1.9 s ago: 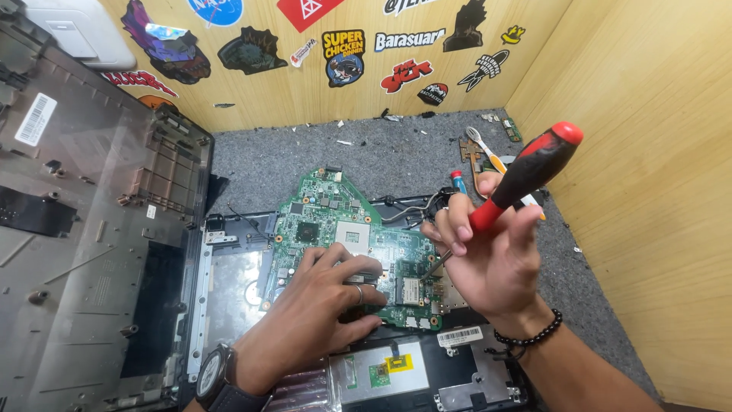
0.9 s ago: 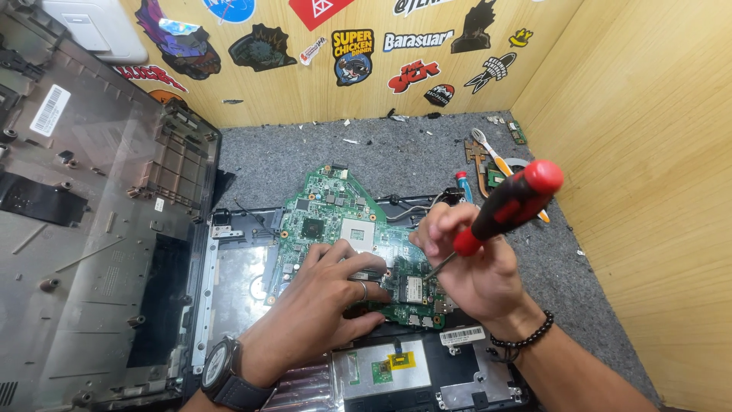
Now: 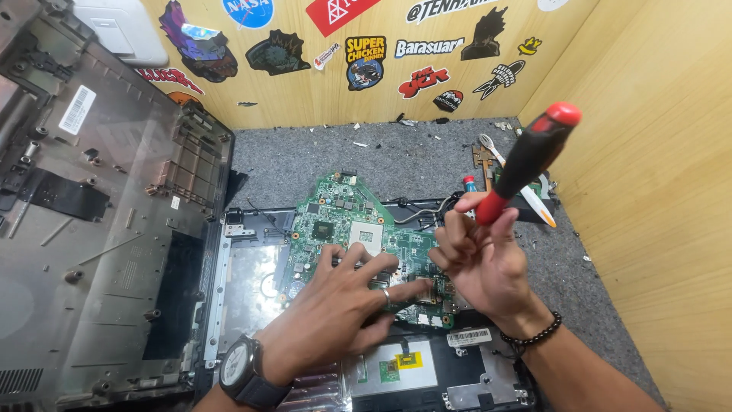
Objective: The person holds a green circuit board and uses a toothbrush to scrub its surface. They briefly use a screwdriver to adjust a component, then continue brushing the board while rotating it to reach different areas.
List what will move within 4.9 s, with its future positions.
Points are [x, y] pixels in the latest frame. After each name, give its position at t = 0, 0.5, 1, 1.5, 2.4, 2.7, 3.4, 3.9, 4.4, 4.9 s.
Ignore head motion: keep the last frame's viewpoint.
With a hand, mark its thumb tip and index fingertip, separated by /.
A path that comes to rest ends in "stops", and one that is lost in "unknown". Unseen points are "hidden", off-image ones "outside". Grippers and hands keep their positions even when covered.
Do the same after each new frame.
green circuit board: [365, 240] [365, 239] [365, 239] [364, 239] [363, 241] [362, 241] [355, 240] [360, 243] [356, 247] [346, 245]
red and black screwdriver: [494, 204] [471, 211] [467, 200] [532, 167] [542, 131] [559, 121] [455, 300] [424, 359] [482, 181] [457, 203]
small wireless card with white label: [424, 290] [424, 290] [424, 290] [424, 290] [424, 290] [424, 290] [410, 294] [417, 302] [443, 272] [465, 247]
left hand: [392, 318]/[426, 283] [391, 318]/[425, 291] [392, 319]/[425, 290] [389, 318]/[425, 291] [387, 322]/[422, 294] [393, 321]/[417, 268] [404, 309]/[404, 270] [405, 319]/[404, 289] [370, 265]/[367, 245] [302, 230]/[271, 206]
right hand: [516, 213]/[462, 211] [489, 219]/[439, 219] [469, 221]/[443, 213] [531, 188]/[489, 174] [535, 173]/[526, 176] [543, 164]/[532, 162] [440, 284]/[422, 277] [424, 301]/[443, 309] [494, 204]/[498, 214] [477, 215]/[488, 219]

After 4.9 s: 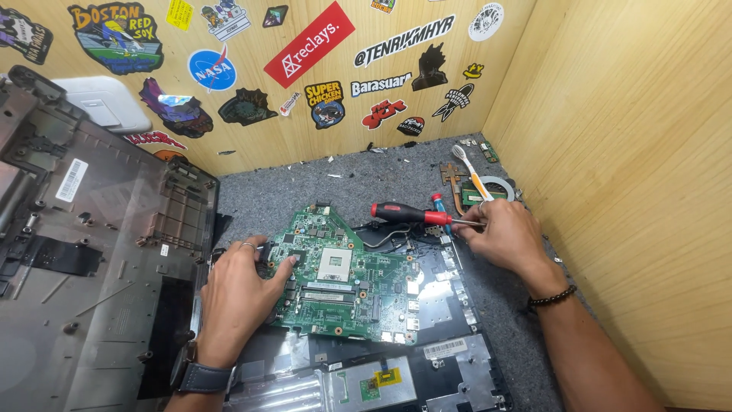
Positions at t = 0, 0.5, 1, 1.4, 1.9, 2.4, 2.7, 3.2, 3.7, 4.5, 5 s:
green circuit board: [335, 268] [344, 262] [322, 235] [314, 227] [314, 232] [313, 226] stops
red and black screwdriver: [435, 217] [499, 153] [481, 162] stops
orange and white toothbrush: [479, 185] [479, 185] [488, 195] [417, 246] [409, 257] [407, 255] [399, 269] [406, 257] [427, 230] [419, 260] [422, 251]
small wireless card with white label: [449, 259] [467, 235] stops
left hand: [291, 259]/[262, 239] [293, 253]/[269, 244] [254, 236]/[243, 211] [246, 228]/[246, 215] [246, 231]/[244, 222] [246, 232]/[244, 225] [246, 231]/[243, 224] [242, 234]/[249, 229] [239, 233]/[245, 226] stops
right hand: [458, 226]/[469, 228] [517, 200]/[518, 179] [489, 200]/[496, 194] [446, 226]/[439, 223] [437, 240]/[450, 243] [434, 246]/[446, 235] [425, 253]/[438, 247] [440, 239]/[451, 243] [458, 226]/[473, 235] [449, 234]/[460, 239] [452, 228]/[461, 231]

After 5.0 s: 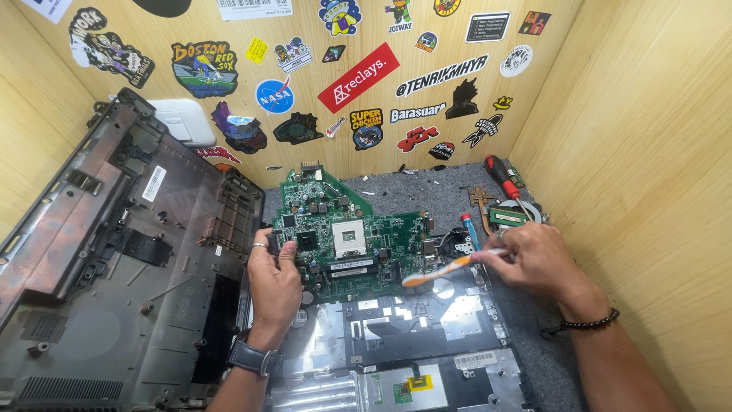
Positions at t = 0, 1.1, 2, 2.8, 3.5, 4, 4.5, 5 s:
orange and white toothbrush: [459, 264] [471, 224] [421, 233] [426, 225] [420, 242] [396, 247] [399, 243] [425, 231]
right hand: [481, 250]/[490, 253] [488, 232]/[495, 242] [442, 233]/[453, 240] [446, 227]/[456, 234] [440, 239]/[453, 247] [417, 245]/[430, 248] [420, 245]/[432, 245] [438, 238]/[456, 241]

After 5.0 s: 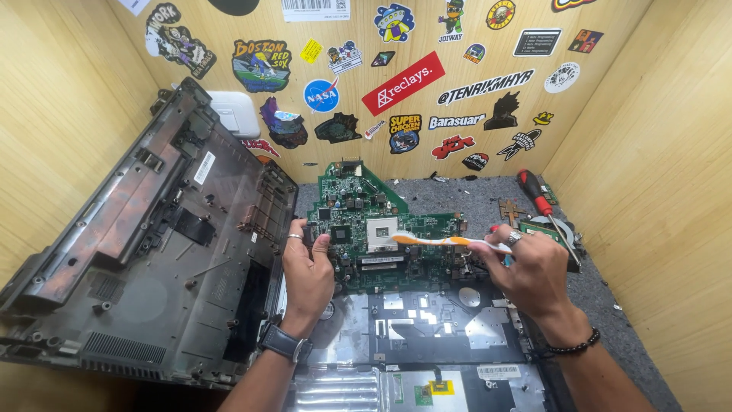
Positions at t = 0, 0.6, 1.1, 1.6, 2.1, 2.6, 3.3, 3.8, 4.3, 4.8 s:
orange and white toothbrush: [455, 240] [416, 261] [443, 241] [438, 246] [448, 241] [440, 242] [470, 232] [443, 238] [436, 241] [431, 247]
right hand: [468, 248]/[485, 253] [441, 263]/[449, 264] [470, 249]/[467, 251] [467, 252]/[464, 250] [474, 247]/[471, 246] [474, 247]/[469, 242] [498, 235]/[495, 230] [473, 241]/[469, 239] [465, 251]/[463, 249] [463, 259]/[458, 259]

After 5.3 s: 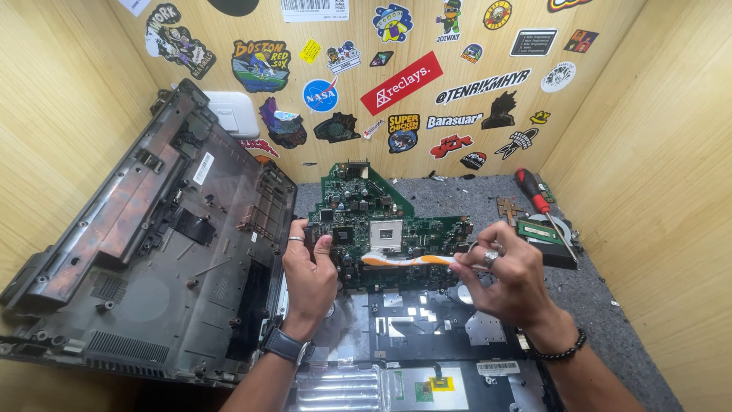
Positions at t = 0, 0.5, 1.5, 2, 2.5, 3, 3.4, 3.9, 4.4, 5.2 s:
orange and white toothbrush: [428, 260] [449, 256] [463, 252] [479, 242] [487, 235] [468, 238] [492, 228] [523, 224] [489, 242] [503, 244]
right hand: [459, 260]/[464, 263] [473, 254]/[479, 261] [487, 248]/[490, 250] [504, 243]/[508, 242] [513, 239]/[516, 235] [493, 238]/[497, 236] [520, 233]/[525, 232] [540, 233]/[551, 225] [514, 242]/[521, 231] [522, 243]/[529, 239]

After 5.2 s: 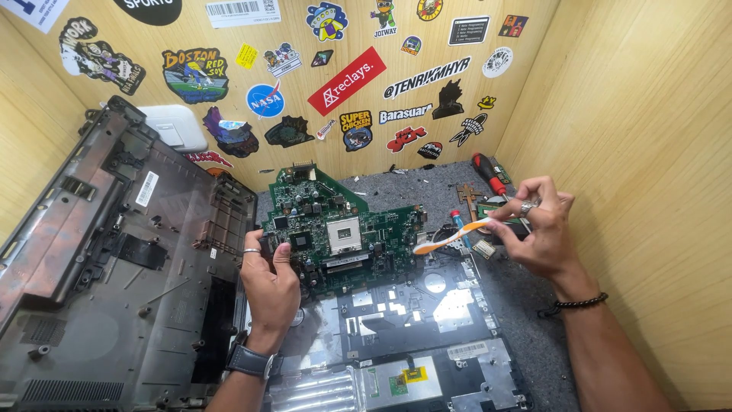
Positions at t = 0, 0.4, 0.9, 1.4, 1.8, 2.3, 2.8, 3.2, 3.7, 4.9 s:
green circuit board: [344, 237] [343, 236] [344, 246] [346, 256] [356, 262] [352, 258] stops
orange and white toothbrush: [468, 229] [459, 234] [452, 247] [469, 246] [474, 254] [461, 263] [462, 268] [455, 276] [477, 264] [484, 254]
left hand: [280, 248]/[281, 242] [280, 248]/[283, 243] [289, 247]/[288, 247] [294, 263]/[272, 232] [303, 268]/[288, 238] [298, 264]/[284, 234] stops
right hand: [486, 226]/[491, 221] [476, 231]/[484, 226] [470, 239]/[477, 232] [481, 245]/[483, 239] [487, 251]/[491, 241] [476, 252]/[482, 244] [475, 260]/[479, 250] [471, 265]/[476, 257] [485, 262]/[493, 255] [489, 252]/[495, 242]

